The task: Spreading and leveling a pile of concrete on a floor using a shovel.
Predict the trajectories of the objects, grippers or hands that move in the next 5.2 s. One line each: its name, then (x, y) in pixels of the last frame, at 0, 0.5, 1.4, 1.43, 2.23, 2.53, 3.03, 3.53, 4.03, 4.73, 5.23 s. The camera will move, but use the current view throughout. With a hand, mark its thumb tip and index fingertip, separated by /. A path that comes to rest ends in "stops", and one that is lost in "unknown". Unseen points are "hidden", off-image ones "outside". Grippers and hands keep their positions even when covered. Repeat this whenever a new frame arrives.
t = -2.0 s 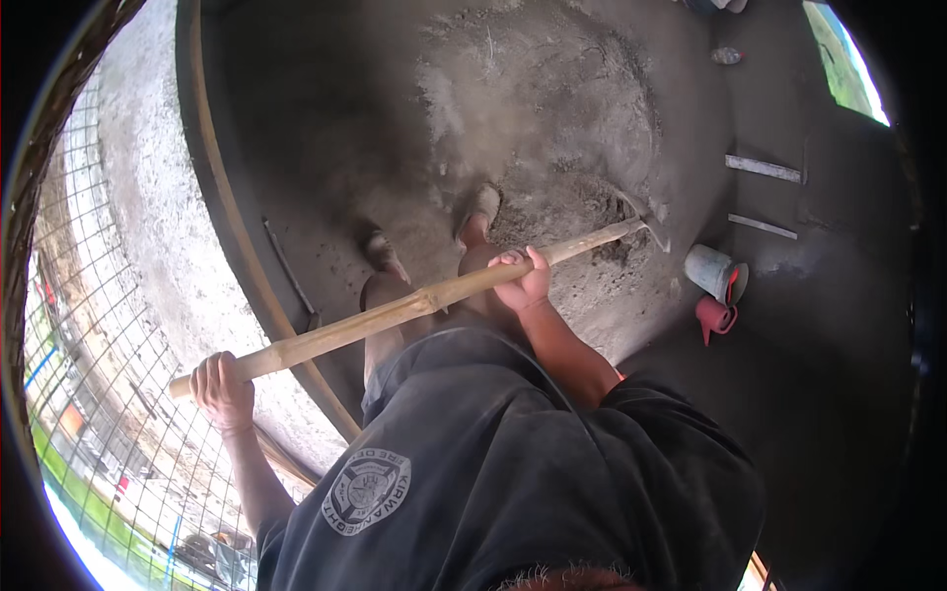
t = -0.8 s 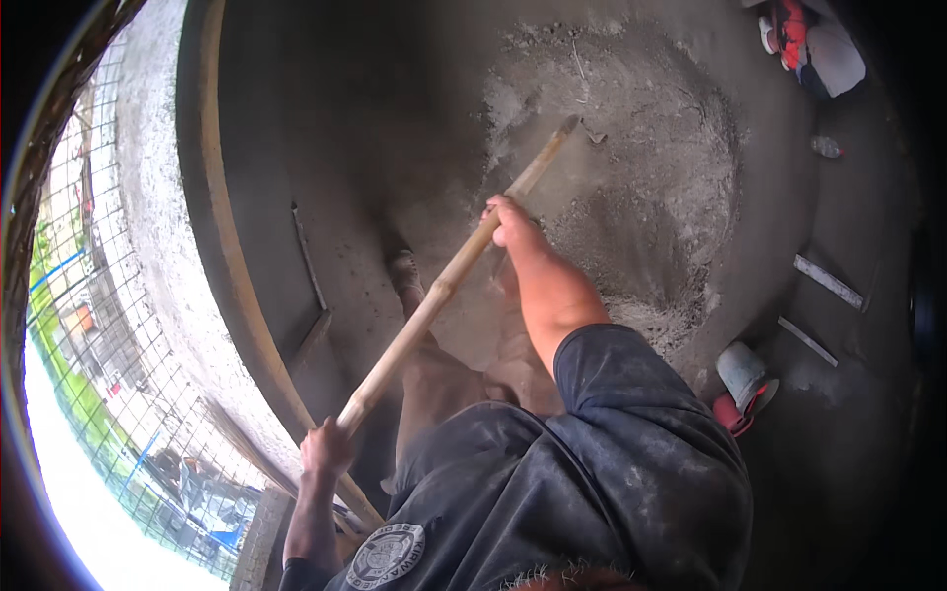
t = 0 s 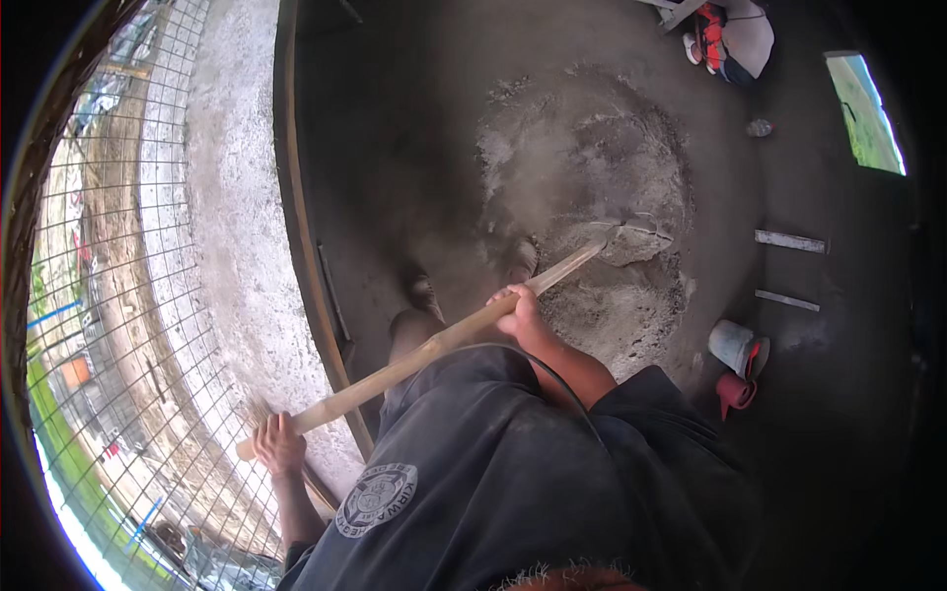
shovel with bamboo handle: (473, 324) (504, 256) (509, 64) (510, 59) outside (487, 20) (472, 44) (472, 33) outside outside (481, 21)
left hand: (287, 426)/(287, 424) (283, 192)/(297, 179) outside outside outside outside outside outside outside unknown
right hand: (511, 286)/(512, 290) (598, 274)/(593, 281) (555, 174)/(547, 174) (552, 173)/(544, 172) (550, 8)/(538, 8) (517, 67)/(508, 60) (485, 74)/(480, 74) (483, 70)/(475, 74) (494, 39)/(490, 38) outside (496, 63)/(492, 65)

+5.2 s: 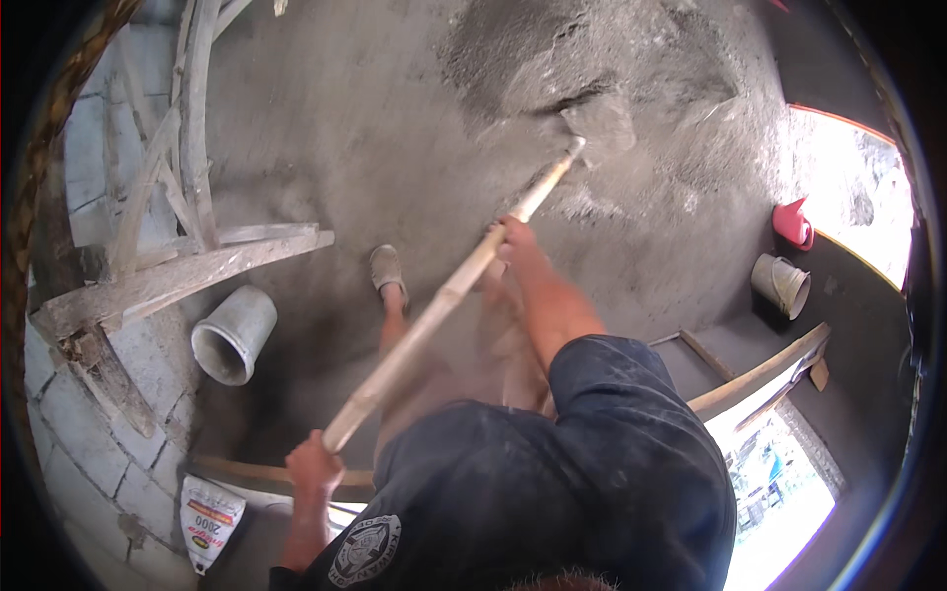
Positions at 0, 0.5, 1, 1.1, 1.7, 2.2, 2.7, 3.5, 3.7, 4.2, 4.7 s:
shovel with bamboo handle: (476, 263) (627, 246) (566, 269) (504, 290) (363, 341) (562, 271) (613, 281) (464, 326) (385, 357) (426, 284) (549, 248)
left hand: (331, 458)/(321, 445) (454, 410)/(464, 402) (362, 420)/(360, 406) (310, 445)/(303, 429) (214, 544)/(205, 534) (428, 425)/(412, 416) (458, 440)/(448, 431) (346, 503)/(334, 487) (323, 583)/(308, 570) (337, 494)/(329, 483) (386, 445)/(378, 429)
right hand: (501, 218)/(500, 220) (664, 196)/(685, 208) (613, 218)/(611, 221) (541, 240)/(541, 243) (352, 335)/(354, 337) (568, 234)/(566, 238) (622, 252)/(624, 256) (475, 281)/(476, 287) (367, 371)/(368, 369) (425, 245)/(426, 248) (550, 218)/(551, 222)

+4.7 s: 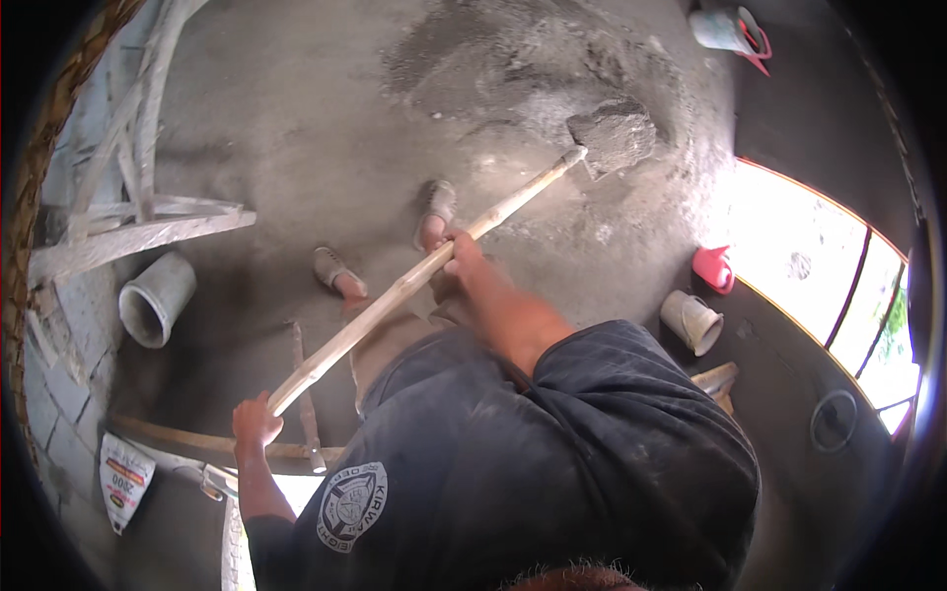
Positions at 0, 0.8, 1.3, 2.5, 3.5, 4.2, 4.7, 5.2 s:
shovel with bamboo handle: (434, 263) (483, 275) (272, 315) (467, 249) (442, 276) (409, 226) (470, 266) (544, 273)
left hand: (272, 419)/(266, 404) (299, 386)/(304, 371) (187, 493)/(179, 481) (289, 405)/(286, 389) (248, 416)/(247, 398) (238, 416)/(230, 399) (275, 419)/(270, 405) (357, 400)/(354, 394)
right hand: (444, 235)/(444, 238) (536, 236)/(543, 241) (273, 289)/(278, 291) (478, 223)/(477, 228) (469, 233)/(469, 237) (415, 203)/(412, 209) (483, 243)/(482, 246) (573, 245)/(580, 250)

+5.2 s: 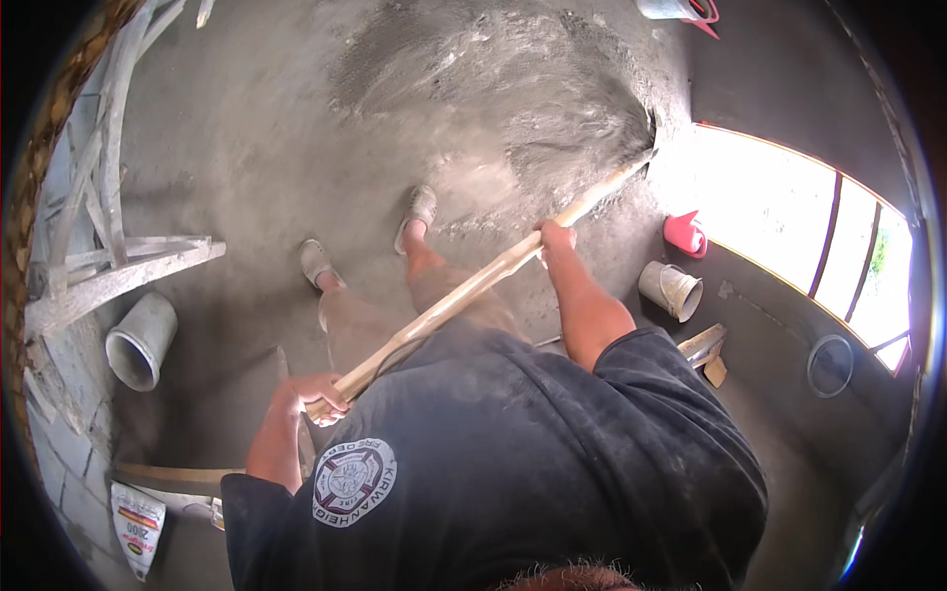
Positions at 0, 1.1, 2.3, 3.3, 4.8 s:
shovel with bamboo handle: (511, 260) (233, 337) (514, 229) (255, 292) (513, 221)
left hand: (346, 411)/(343, 406) (210, 584)/(194, 570) (304, 380)/(306, 372) (174, 546)/(162, 533) (312, 368)/(316, 363)
right hand: (538, 228)/(546, 233) (222, 327)/(226, 329) (532, 211)/(540, 219) (242, 280)/(246, 286) (534, 202)/(541, 210)

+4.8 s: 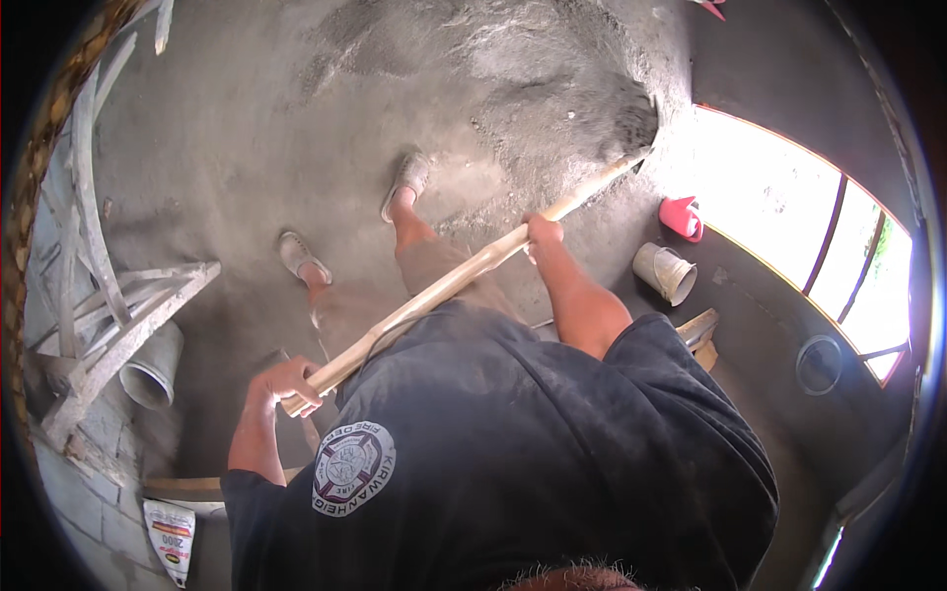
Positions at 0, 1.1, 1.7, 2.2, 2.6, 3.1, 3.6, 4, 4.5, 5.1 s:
shovel with bamboo handle: (499, 251) (227, 337) (273, 204) (402, 214) (476, 223) (470, 225) (269, 274) (291, 203) (376, 189) (467, 186)
left hand: (318, 405)/(320, 398) (235, 587)/(225, 580) (180, 447)/(174, 439) (237, 411)/(232, 400) (262, 370)/(263, 356) (246, 366)/(253, 347) (203, 516)/(190, 504) (177, 466)/(163, 448) (220, 410)/(211, 400) (231, 316)/(227, 304)
right hand: (523, 219)/(531, 224) (208, 347)/(211, 349) (283, 169)/(287, 173) (413, 182)/(414, 186) (502, 196)/(504, 206) (536, 188)/(537, 192) (264, 255)/(266, 259) (292, 188)/(290, 190) (381, 165)/(383, 168) (529, 139)/(524, 150)

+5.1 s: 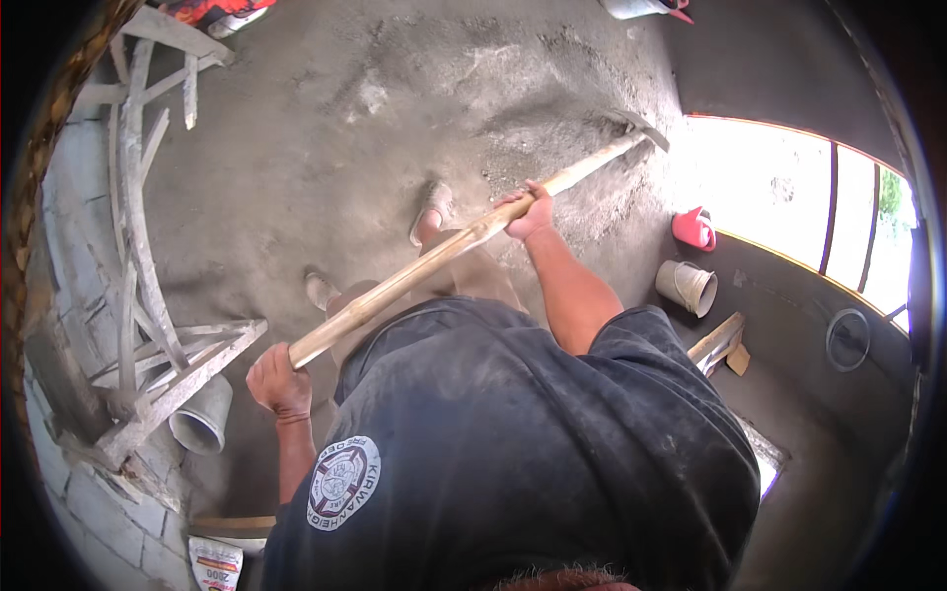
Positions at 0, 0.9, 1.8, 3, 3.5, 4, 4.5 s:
shovel with bamboo handle: (479, 232) (336, 313) (471, 238) (280, 342) (297, 201) (382, 198) (460, 204)
left hand: (290, 358)/(286, 347) (266, 555)/(257, 546) (292, 422)/(284, 414) outside/(285, 589) (205, 462)/(193, 449) (238, 435)/(232, 427) (259, 380)/(255, 369)
right hand: (527, 183)/(525, 193) (326, 302)/(326, 307) (499, 193)/(498, 202) (267, 344)/(271, 345) (304, 179)/(307, 181) (400, 164)/(403, 167) (525, 146)/(525, 155)

